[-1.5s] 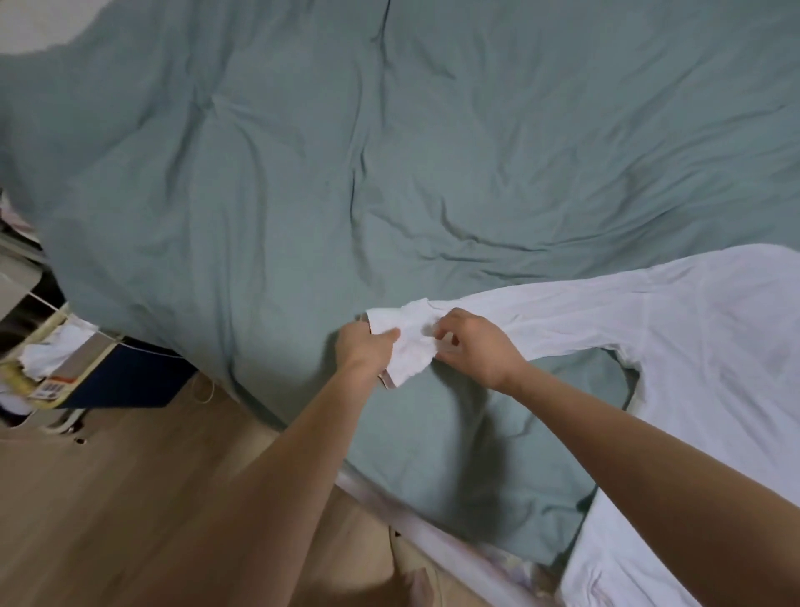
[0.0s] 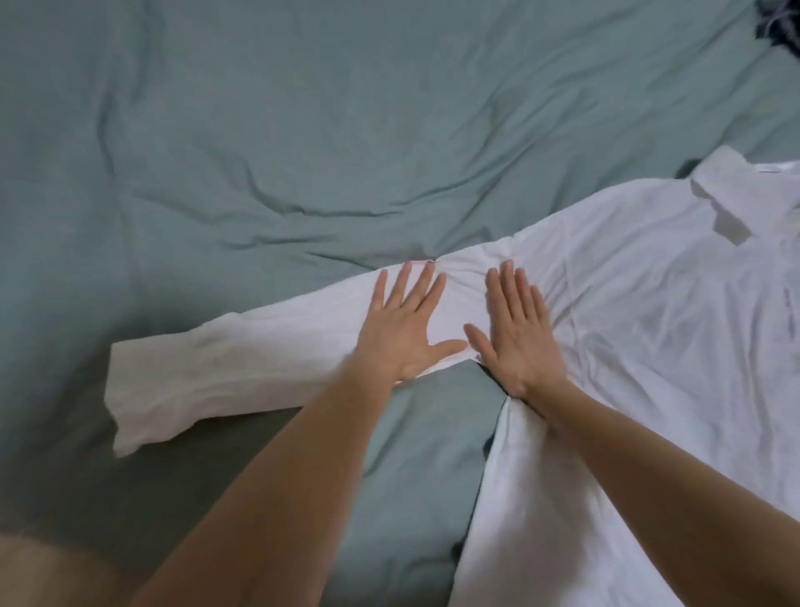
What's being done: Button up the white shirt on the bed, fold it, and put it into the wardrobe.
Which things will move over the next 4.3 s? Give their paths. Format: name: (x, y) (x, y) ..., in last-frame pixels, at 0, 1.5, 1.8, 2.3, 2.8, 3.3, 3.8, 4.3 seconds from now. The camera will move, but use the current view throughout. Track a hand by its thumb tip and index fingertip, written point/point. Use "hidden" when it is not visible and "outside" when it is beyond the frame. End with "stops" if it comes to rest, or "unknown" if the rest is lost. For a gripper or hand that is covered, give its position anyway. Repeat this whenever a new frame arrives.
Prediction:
white button-up shirt: (700, 375) outside outside outside outside outside outside outside
left hand: (461, 339)/(441, 275) (450, 252)/(468, 245) outside outside outside outside (606, 217)/(591, 215) (609, 374)/(611, 356)
right hand: (472, 321)/(496, 273) (645, 291)/(638, 300) outside outside outside outside (662, 248)/(667, 266) (629, 231)/(642, 241)

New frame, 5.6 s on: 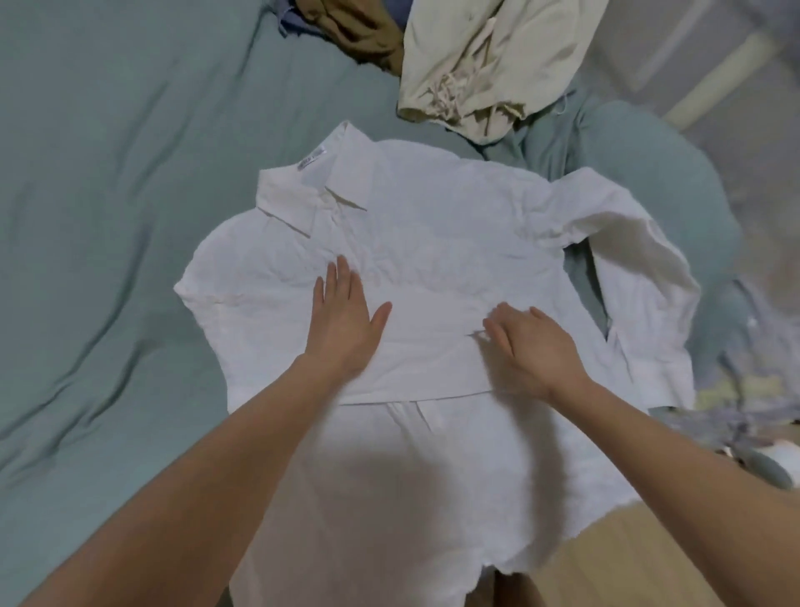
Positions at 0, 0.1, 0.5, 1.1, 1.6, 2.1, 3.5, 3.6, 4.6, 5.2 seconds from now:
white button-up shirt: (406, 363) (419, 359) (453, 331) (519, 312) (433, 364) (415, 367) (399, 375) (399, 368) (406, 351) (420, 334)
left hand: (382, 299)/(350, 263) (408, 275)/(387, 247) (604, 237)/(596, 194) (616, 186)/(629, 166) (257, 207)/(303, 235) (309, 326)/(300, 333) (232, 389)/(253, 358) (221, 394)/(247, 356) (375, 249)/(373, 272) (461, 241)/(433, 246)
right hand: (491, 317)/(495, 331) (552, 276)/(550, 280) (667, 287)/(677, 288) (797, 157)/(788, 160) (394, 286)/(403, 300) (373, 291)/(357, 276) (307, 330)/(274, 324) (305, 317)/(291, 318) (486, 196)/(451, 183) (499, 174)/(490, 172)

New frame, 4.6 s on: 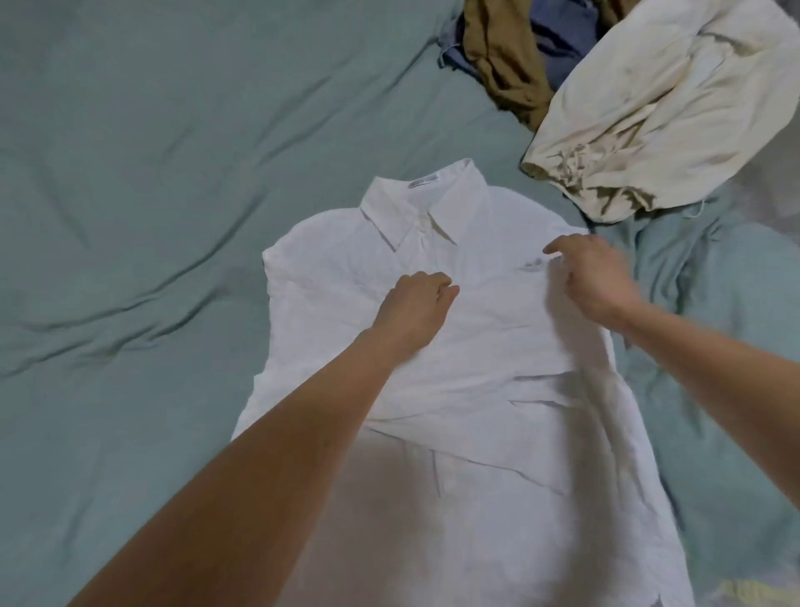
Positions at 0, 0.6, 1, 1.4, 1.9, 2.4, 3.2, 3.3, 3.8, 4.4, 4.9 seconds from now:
white button-up shirt: (444, 394) (463, 384) (465, 392) (467, 404) (462, 407) (465, 416) (465, 383) (464, 380) (463, 375) (463, 359) (452, 345)
left hand: (452, 285)/(442, 307) (540, 309)/(510, 303) (543, 296)/(529, 302) (542, 326)/(499, 328) (528, 375)/(468, 371) (495, 382)/(509, 365) (587, 325)/(586, 306) (586, 321)/(587, 300) (596, 285)/(598, 292) (622, 280)/(619, 272) (590, 254)/(597, 249)
right hand: (582, 275)/(551, 249) (603, 257)/(594, 251) (617, 371)/(616, 362) (639, 352)/(625, 347) (597, 341)/(580, 295) (615, 308)/(606, 303) (618, 306)/(630, 304) (609, 301)/(616, 302) (636, 275)/(638, 274) (651, 284)/(649, 277) (618, 271)/(616, 264)

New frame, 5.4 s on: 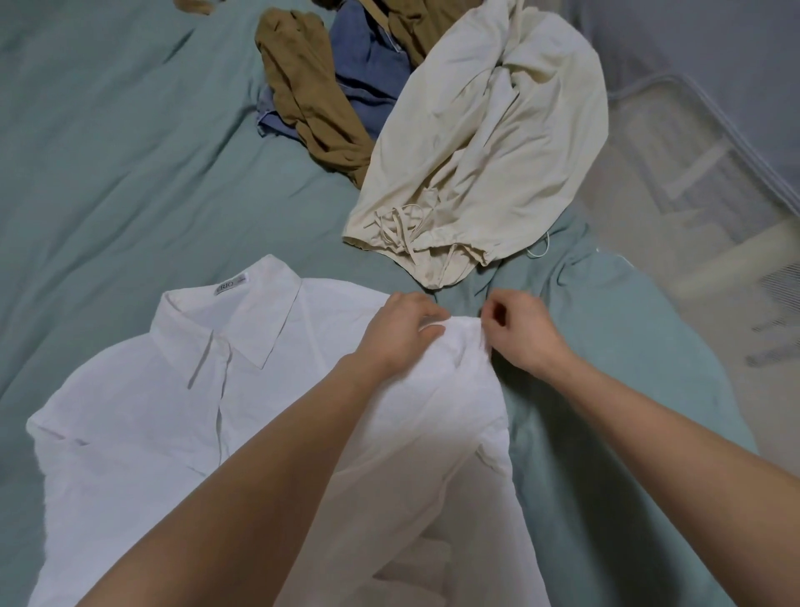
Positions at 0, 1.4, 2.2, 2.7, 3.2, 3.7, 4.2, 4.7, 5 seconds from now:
white button-up shirt: (275, 482) (292, 514) (284, 516) (291, 518) (290, 534) (278, 549) (279, 544) (282, 556) (277, 554)
left hand: (442, 323)/(447, 312) (457, 320)/(459, 331) (448, 337)/(441, 350) (432, 323)/(422, 345) (393, 418)/(388, 440) (388, 461)/(386, 478) (422, 464)/(403, 478) (380, 447)/(388, 474) (353, 439)/(365, 463)
right hand: (495, 315)/(489, 323) (494, 454)/(492, 451) (508, 471)/(495, 482) (509, 480)/(513, 495) (475, 505)/(461, 534) (452, 490)/(452, 524) (442, 486)/(431, 477) (463, 504)/(466, 518) (467, 509)/(469, 524)

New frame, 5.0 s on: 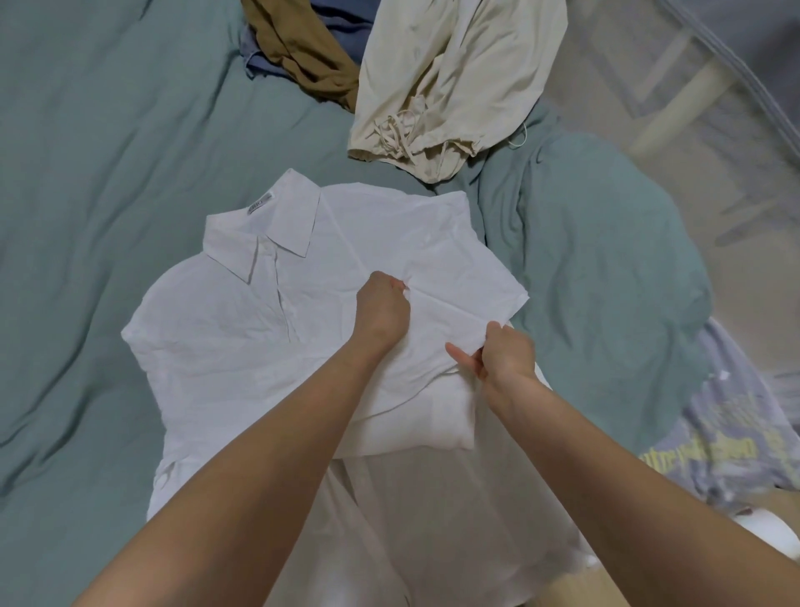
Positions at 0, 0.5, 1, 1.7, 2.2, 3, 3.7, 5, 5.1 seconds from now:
white button-up shirt: (350, 375) (353, 376) (352, 376) (341, 406) (328, 409) (329, 406) (312, 418) (340, 406) (332, 410)
left hand: (392, 290)/(404, 305) (424, 264)/(425, 291) (416, 270)/(405, 287) (327, 379)/(322, 355) (362, 328)/(343, 367) (324, 313)/(302, 354) (272, 353)/(295, 387) (299, 337)/(283, 366) (309, 342)/(281, 376)
right hand: (485, 328)/(488, 330) (499, 332)/(479, 336) (487, 325)/(476, 343) (396, 401)/(400, 406) (396, 373)/(388, 374) (397, 363)/(392, 369) (307, 438)/(307, 441) (478, 372)/(483, 373) (442, 377)/(463, 354)

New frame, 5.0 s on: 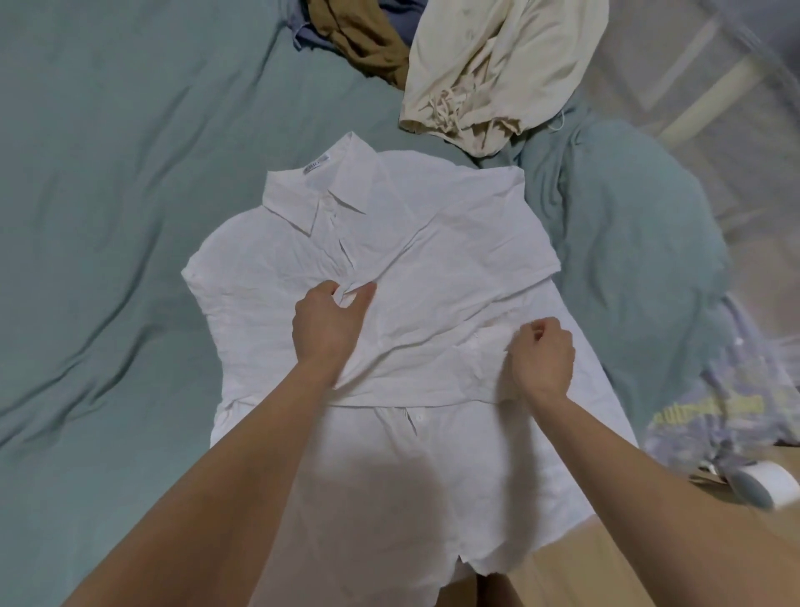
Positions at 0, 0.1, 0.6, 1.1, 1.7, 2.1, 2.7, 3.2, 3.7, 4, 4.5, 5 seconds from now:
white button-up shirt: (400, 350) (398, 351) (396, 355) (398, 359) (391, 366) (394, 364) (390, 358) stops
left hand: (369, 281)/(351, 308) (379, 287)/(350, 317) (361, 307)/(337, 329) (356, 322)/(332, 342) (290, 354)/(294, 373) (306, 343)/(302, 353) (338, 305)/(339, 308) (335, 317)/(335, 329) (399, 317)/(380, 298) (390, 325)/(369, 298) (335, 325)/(328, 339) (368, 347)/(341, 314)
right hand: (527, 325)/(529, 328) (495, 327)/(512, 310) (501, 372)/(507, 373) (481, 353)/(486, 376) (379, 325)/(370, 290) (393, 295)/(392, 261) (423, 261)/(414, 241) (404, 259)/(397, 265) (481, 232)/(487, 236) (503, 318)/(513, 330) (528, 306)/(522, 313) (415, 280)/(408, 246)

